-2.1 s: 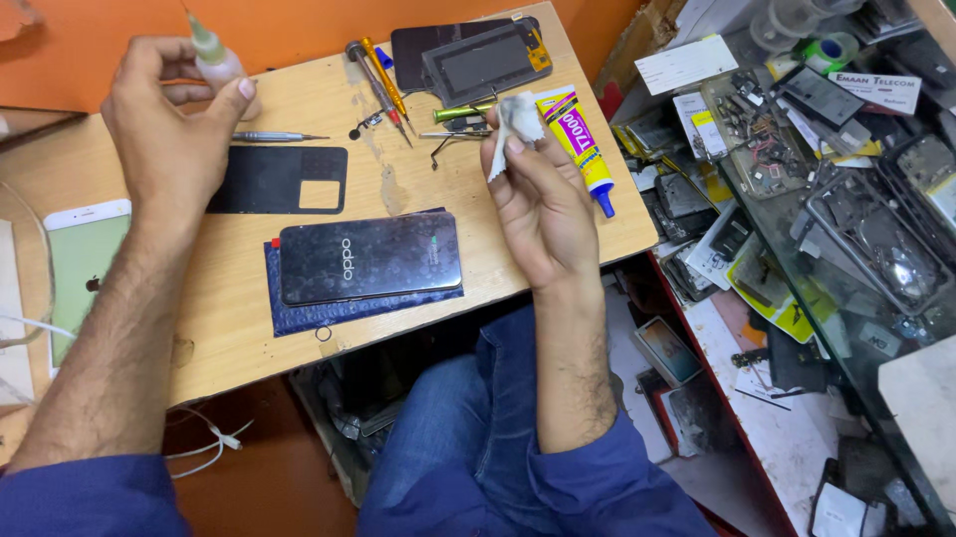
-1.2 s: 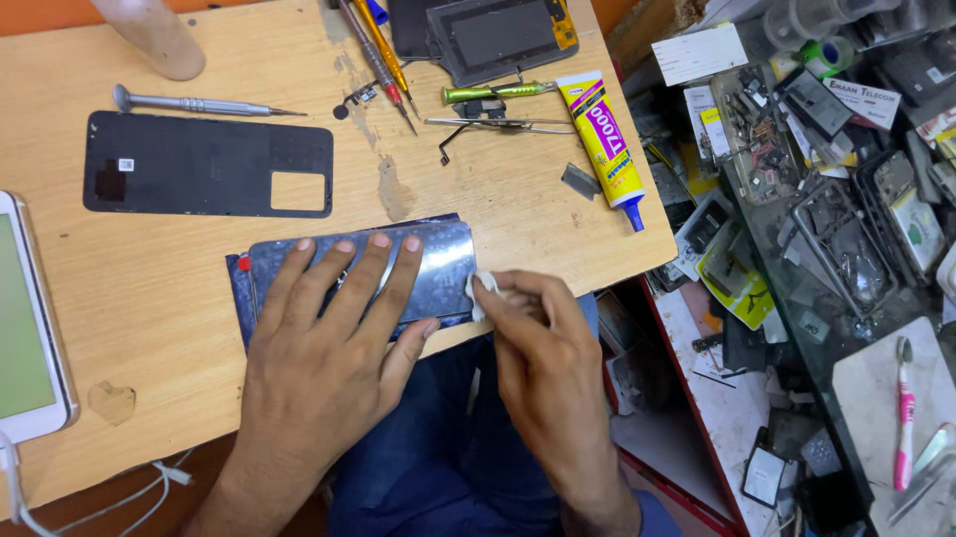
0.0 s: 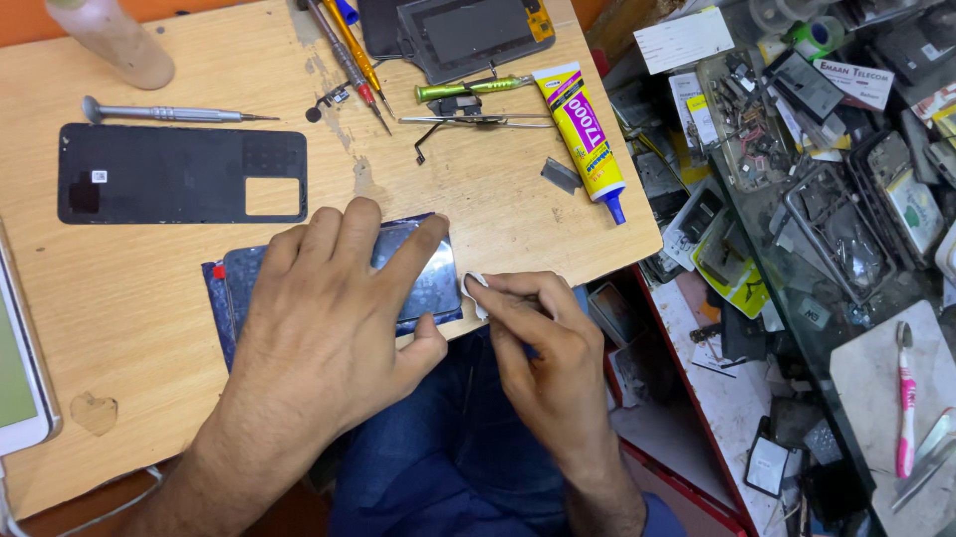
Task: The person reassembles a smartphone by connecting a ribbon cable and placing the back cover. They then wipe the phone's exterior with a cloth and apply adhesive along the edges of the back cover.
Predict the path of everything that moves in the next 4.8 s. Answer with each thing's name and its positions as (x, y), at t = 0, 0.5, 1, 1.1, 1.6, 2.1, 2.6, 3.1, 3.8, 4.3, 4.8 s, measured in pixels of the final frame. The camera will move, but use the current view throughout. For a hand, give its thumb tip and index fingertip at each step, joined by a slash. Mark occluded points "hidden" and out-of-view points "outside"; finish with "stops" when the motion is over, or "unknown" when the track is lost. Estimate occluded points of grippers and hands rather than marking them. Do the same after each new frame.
white cleaning cloth: (475, 292) (454, 230) (481, 287) (471, 284) (458, 268) (454, 235) (419, 214) (369, 242) (216, 268) (373, 261) (469, 327)
black Oppo smartphone: (342, 279) (344, 278) (336, 286) (335, 287) (337, 287) (337, 288) (336, 291) (339, 299) (322, 309) (285, 319) (339, 303)
left hand: (429, 324)/(431, 219) (424, 326)/(424, 243) (426, 328)/(417, 218) (425, 329)/(417, 228) (425, 330)/(411, 263) (422, 332)/(410, 271) (422, 336)/(409, 276) (410, 351)/(392, 299) (374, 362)/(375, 320) (354, 367)/(333, 307) (338, 326)/(349, 287)
right hand: (496, 318)/(474, 277) (484, 269)/(450, 231) (503, 309)/(480, 270) (495, 313)/(472, 272) (485, 287)/(448, 245) (479, 275)/(449, 236) (475, 247)/(434, 222) (431, 253)/(377, 251) (278, 255)/(216, 277) (417, 270)/(352, 266) (501, 344)/(477, 332)

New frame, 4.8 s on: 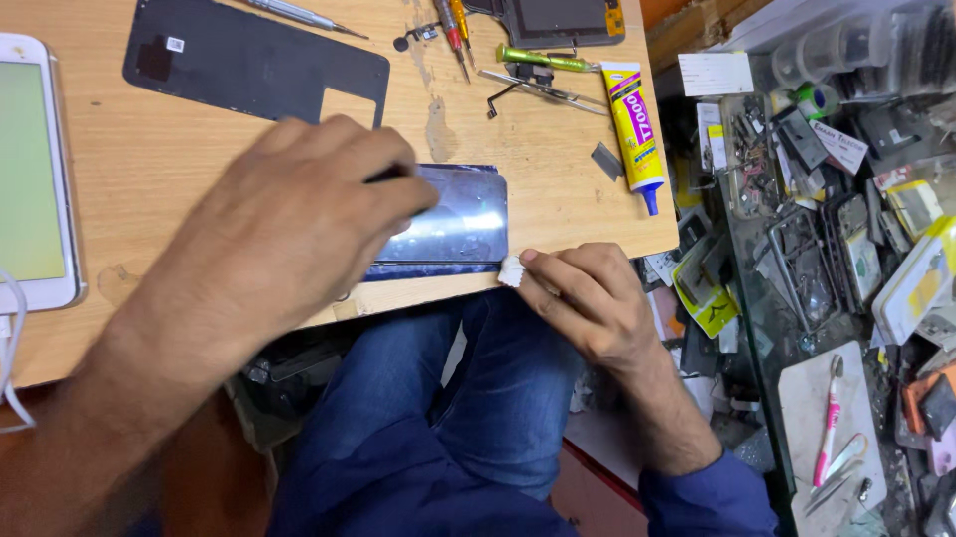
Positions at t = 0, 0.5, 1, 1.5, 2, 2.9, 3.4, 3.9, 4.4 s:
white cleaning cloth: (512, 270) (498, 268) (474, 271) (424, 277) (358, 294) (272, 277) (567, 308) (539, 321) (519, 280)
black Oppo smartphone: (411, 216) (408, 214) (397, 218) (393, 222) (393, 228) (405, 215) (377, 224) (409, 238) (405, 239)
left hand: (411, 236)/(427, 201) (405, 236)/(414, 195) (397, 233)/(405, 195) (399, 241)/(402, 202) (385, 240)/(404, 169) (373, 228)/(420, 160) (439, 251)/(471, 228) (490, 271)/(508, 249) (475, 224)/(499, 178)
right hand: (537, 292)/(523, 274) (523, 275)/(506, 268) (491, 280)/(475, 271) (461, 306)/(428, 284) (406, 329)/(360, 303) (351, 326)/(297, 290) (587, 329)/(552, 317) (568, 340)/(542, 324) (557, 304)/(531, 288)

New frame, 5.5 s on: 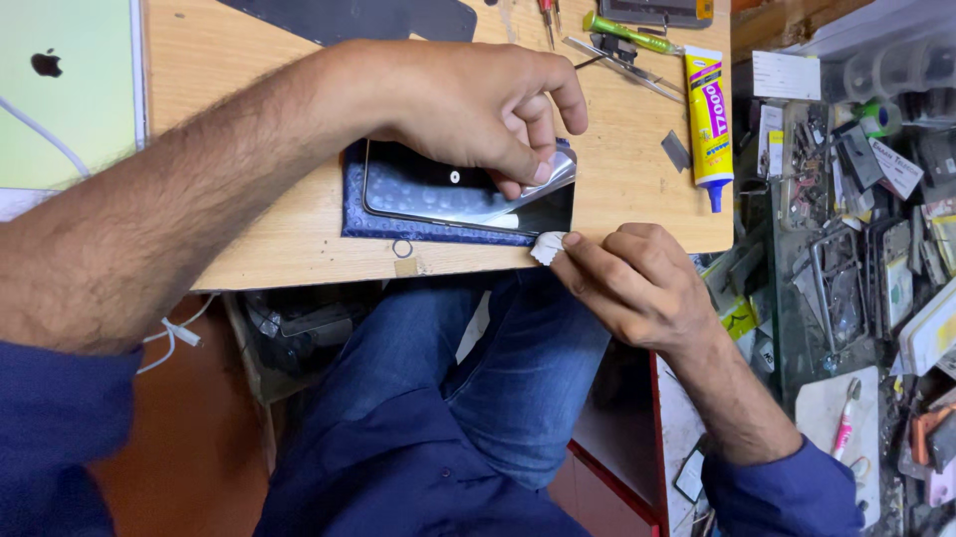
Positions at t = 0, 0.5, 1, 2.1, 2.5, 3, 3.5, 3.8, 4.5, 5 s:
white cleaning cloth: (547, 248) (504, 242) (359, 208) (319, 135) (326, 108) (315, 151) (421, 80) (401, 71) (641, 210) (539, 212)
black Oppo smartphone: (468, 185) (472, 186) (455, 173) (412, 158) (424, 155) (406, 145) (417, 146) (416, 140) (449, 167) (515, 205)
dark blue padded sleeve: (444, 228) (444, 228) (444, 228) (444, 228) (444, 228) (444, 228) (444, 228) (444, 228) (444, 228) (457, 207)
left hand: (546, 170)/(574, 128) (549, 175)/(578, 131) (549, 168)/(562, 114) (496, 258)/(516, 191) (497, 253)/(515, 188) (500, 253)/(520, 184) (488, 243)/(503, 178) (487, 240)/(505, 172) (538, 287)/(522, 193) (359, 45)/(379, 21)
right hand: (580, 270)/(555, 252) (540, 283)/(507, 246) (407, 267)/(373, 218) (401, 167)/(348, 135) (404, 162)/(349, 122) (375, 157)/(323, 125) (487, 105)/(428, 87) (464, 95)/(409, 82) (657, 229)/(635, 200) (508, 272)/(534, 190)

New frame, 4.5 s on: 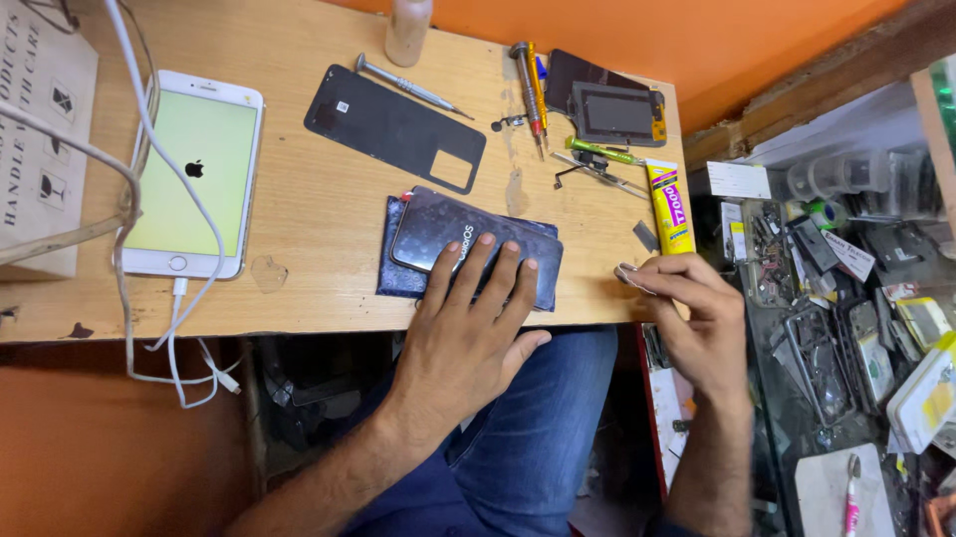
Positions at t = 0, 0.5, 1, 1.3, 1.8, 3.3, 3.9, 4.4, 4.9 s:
white cleaning cloth: (626, 273) (545, 278) (595, 258) (516, 230) (417, 150) (526, 95) (526, 95) (504, 77) (718, 296)
black Oppo smartphone: (476, 246) (502, 262) (571, 219) (489, 186) (373, 114) (383, 128) stops
dark blue padded sleeve: (460, 263) (482, 278) (545, 225) (465, 199) (349, 131) (378, 154) stops
dark phone back cover: (394, 128) (398, 138) (401, 223) (395, 261) (413, 323) (472, 271) (495, 263) (495, 263) (493, 271)
left hand: (548, 339)/(530, 264) (406, 163)/(419, 145) (453, 297)/(423, 238) (433, 371)/(415, 296) (426, 428)/(450, 397) (543, 346)/(560, 282) (428, 494)/(437, 470) (412, 474)/(429, 452) (482, 302)/(501, 287)
right hand: (642, 288)/(621, 265) (522, 327)/(539, 261) (547, 275)/(593, 237) (476, 257)/(515, 212) (386, 193)/(409, 135) (552, 380)/(568, 361) (545, 407)/(548, 395) (499, 89)/(511, 79) (714, 275)/(711, 289)

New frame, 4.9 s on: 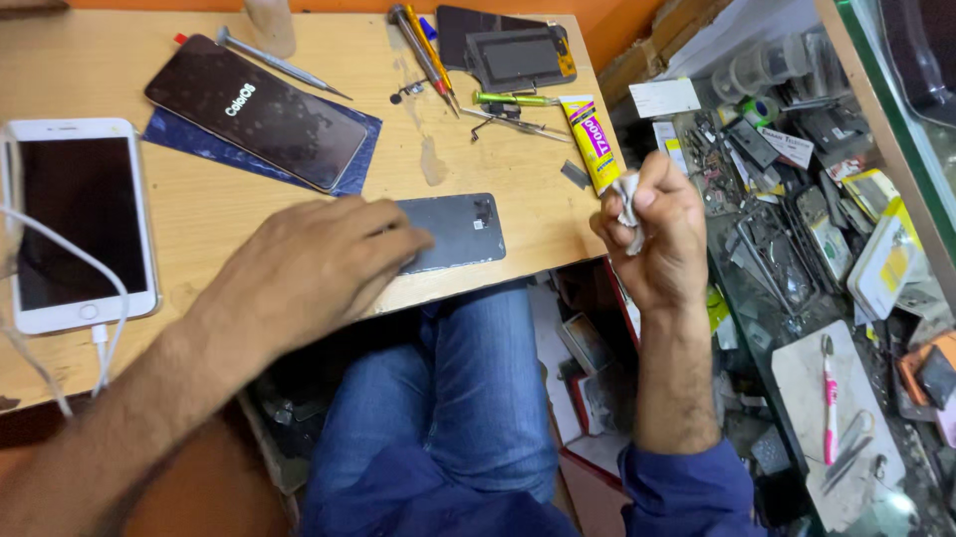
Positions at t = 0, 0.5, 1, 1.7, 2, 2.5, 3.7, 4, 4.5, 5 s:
white cleaning cloth: (629, 206) (497, 245) (503, 252) (464, 256) (582, 242) (497, 368) (578, 357) (546, 392) (544, 372) (563, 310)
dark phone back cover: (418, 236) (421, 244) (427, 251) (423, 246) (428, 243) (429, 249) (456, 229) stops
left hand: (398, 268)/(415, 248) (423, 248)/(448, 225) (419, 258)/(447, 233) (416, 258)/(445, 234) (401, 251)/(433, 234) (460, 287)/(453, 249) (567, 355)/(533, 280) (538, 378)/(527, 377) (522, 355)/(507, 363) (507, 337)/(482, 284)
right hand: (631, 187)/(633, 202) (541, 272)/(506, 252) (532, 274)/(506, 263) (505, 284)/(477, 269) (592, 269)/(594, 255) (534, 344)/(506, 348) (584, 361)/(588, 346) (557, 401)/(556, 391) (583, 368)/(549, 382) (561, 307)/(567, 296)

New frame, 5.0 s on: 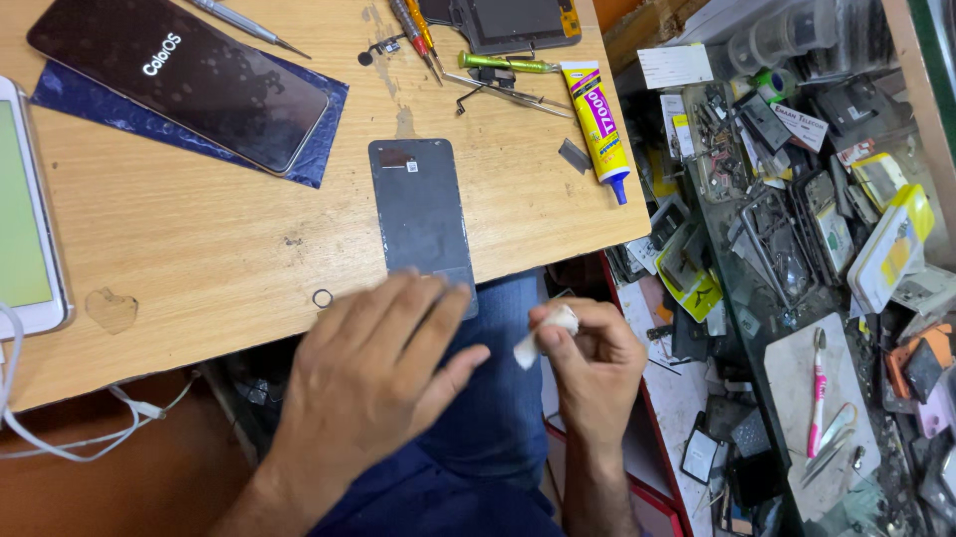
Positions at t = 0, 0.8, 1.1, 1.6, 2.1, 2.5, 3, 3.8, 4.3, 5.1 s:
white cleaning cloth: (547, 334) (475, 249) (469, 226) (480, 264) (479, 261) (469, 239) (469, 243) (457, 215) (435, 163) (415, 125)
left hand: (485, 361)/(457, 303) (486, 311)/(442, 227) (486, 314)/(441, 229) (484, 316)/(438, 231) (484, 320)/(438, 235) (486, 320)/(440, 235) (481, 317)/(438, 233) (485, 316)/(438, 231) (489, 316)/(442, 234) (491, 319)/(446, 240)
right hand: (546, 322)/(553, 311) (511, 294)/(469, 248) (507, 279)/(469, 238) (508, 298)/(472, 258) (504, 292)/(466, 257) (495, 270)/(461, 234) (490, 272)/(458, 238) (468, 234)/(446, 205) (452, 195)/(421, 161) (444, 164)/(412, 137)

